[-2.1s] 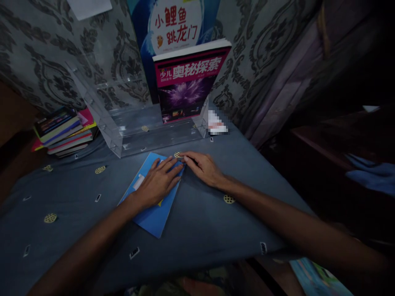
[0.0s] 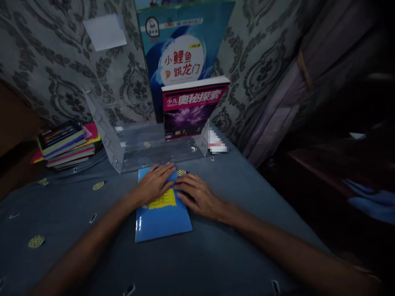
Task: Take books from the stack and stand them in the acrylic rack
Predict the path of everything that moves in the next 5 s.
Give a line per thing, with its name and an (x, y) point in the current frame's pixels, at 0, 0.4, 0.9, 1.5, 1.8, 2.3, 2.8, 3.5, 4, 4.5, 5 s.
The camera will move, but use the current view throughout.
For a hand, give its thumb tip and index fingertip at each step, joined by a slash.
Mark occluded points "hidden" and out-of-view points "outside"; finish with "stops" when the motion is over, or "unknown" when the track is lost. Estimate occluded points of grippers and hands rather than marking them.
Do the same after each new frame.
left hand: (173, 182)/(176, 169) (163, 182)/(170, 170) (161, 182)/(167, 170) (174, 192)/(179, 178) (175, 194)/(180, 182) (174, 206)/(183, 196) (177, 235)/(189, 224) (149, 260)/(164, 241) (137, 263)/(148, 241) (138, 262)/(148, 241) (132, 267)/(143, 248)
right hand: (177, 194)/(171, 190) (177, 198)/(172, 191) (179, 205)/(172, 195) (183, 236)/(174, 214) (183, 233)/(175, 214) (184, 234)/(175, 218) (192, 211)/(180, 205) (194, 240)/(175, 232) (181, 268)/(159, 245) (169, 274)/(147, 255) (150, 272)/(132, 239)

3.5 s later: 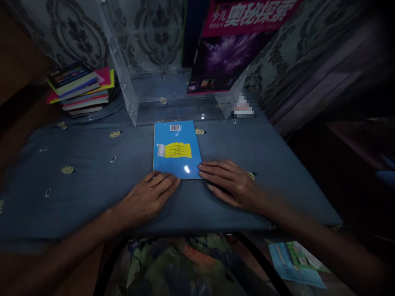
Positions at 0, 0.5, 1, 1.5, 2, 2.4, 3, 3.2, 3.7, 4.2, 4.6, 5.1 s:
blue book with yellow heart: (177, 150) (175, 150) (174, 150) (174, 150) (176, 151) (177, 150) (177, 150) (179, 151) (180, 146) (185, 151) (182, 146) (183, 147)
left hand: (167, 193)/(182, 182) (157, 194)/(167, 180) (158, 194)/(166, 180) (153, 195)/(162, 184) (154, 197)/(163, 186) (155, 194)/(164, 180) (166, 151)/(161, 134) (162, 138)/(157, 127) (166, 127)/(166, 122) (159, 161)/(178, 156) (156, 157)/(175, 149) (165, 137)/(167, 127)
right hand: (210, 184)/(195, 174) (195, 202)/(180, 182) (185, 204)/(167, 189) (170, 200)/(152, 177) (158, 160)/(147, 148) (162, 138)/(154, 129) (190, 147)/(186, 135) (193, 153)/(187, 140) (197, 142)/(192, 131) (204, 146)/(194, 145) (202, 141)/(189, 139) (182, 140)/(172, 135)

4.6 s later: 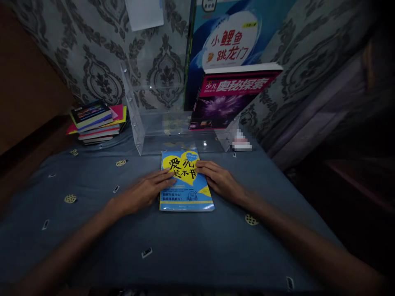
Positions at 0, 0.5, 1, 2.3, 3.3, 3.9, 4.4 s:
left hand: (158, 189)/(177, 182) (168, 169)/(170, 158) (168, 166)/(171, 157) (183, 163)/(188, 157) (195, 179)/(201, 173) (192, 193)/(209, 196) (194, 214)/(210, 213)
right hand: (203, 175)/(190, 172) (183, 173)/(174, 167) (175, 171)/(170, 158) (199, 163)/(190, 157) (202, 167)/(191, 159) (207, 179)/(194, 172) (204, 192)/(195, 177)

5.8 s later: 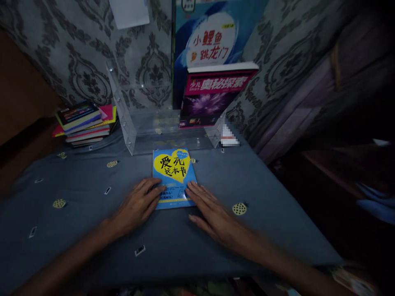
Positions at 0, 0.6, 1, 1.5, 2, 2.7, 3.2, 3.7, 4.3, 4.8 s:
blue book with yellow heart: (175, 177) (175, 179) (175, 181) (175, 181) (175, 180) (179, 179) (187, 167) (193, 160) (238, 69) (230, 70)
left hand: (158, 198)/(167, 189) (160, 172)/(163, 162) (158, 170)/(159, 160) (159, 170)/(160, 159) (160, 165)/(156, 156) (167, 154)/(171, 153) (170, 139)/(172, 144) (168, 144)/(173, 145) (213, 40)/(199, 77) (211, 49)/(208, 67)
right hand: (190, 217)/(183, 189) (182, 179)/(181, 162) (182, 180)/(182, 162) (182, 180)/(183, 162) (181, 180)/(183, 163) (186, 178)/(190, 156) (208, 152)/(209, 134) (217, 155)/(215, 140) (295, 58)/(298, 7) (279, 55)/(262, 35)

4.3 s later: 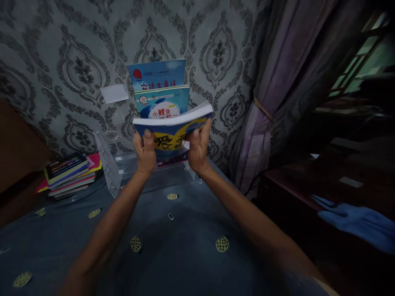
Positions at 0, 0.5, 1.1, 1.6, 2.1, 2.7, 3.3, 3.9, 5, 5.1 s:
left hand: (147, 131)/(154, 139) (156, 126)/(163, 129) (168, 130)/(164, 124) (168, 144)/(158, 128) (166, 143)/(155, 133) (160, 145)/(153, 138) stops
right hand: (195, 133)/(195, 107) (197, 125)/(190, 112) (189, 130)/(191, 119) (188, 131)/(190, 123) (185, 132)/(186, 122) (185, 130)/(188, 117) (184, 131)/(186, 117) unknown

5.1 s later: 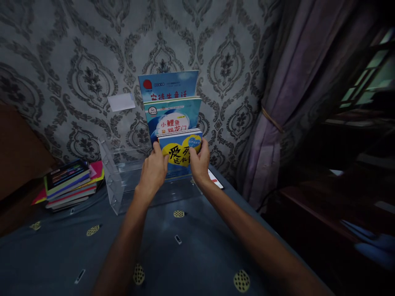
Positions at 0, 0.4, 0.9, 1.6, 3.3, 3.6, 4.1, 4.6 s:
black paperback book: (66, 174) (66, 174) (66, 174) (66, 174) (66, 174) (65, 175) (64, 180) (62, 193)
right hand: (191, 148)/(195, 136) (191, 148)/(195, 136) (190, 149)/(196, 135) (189, 150)/(195, 134) (135, 253)/(136, 261) (136, 249)/(137, 258) (135, 249)/(136, 258) (135, 248)/(132, 256)

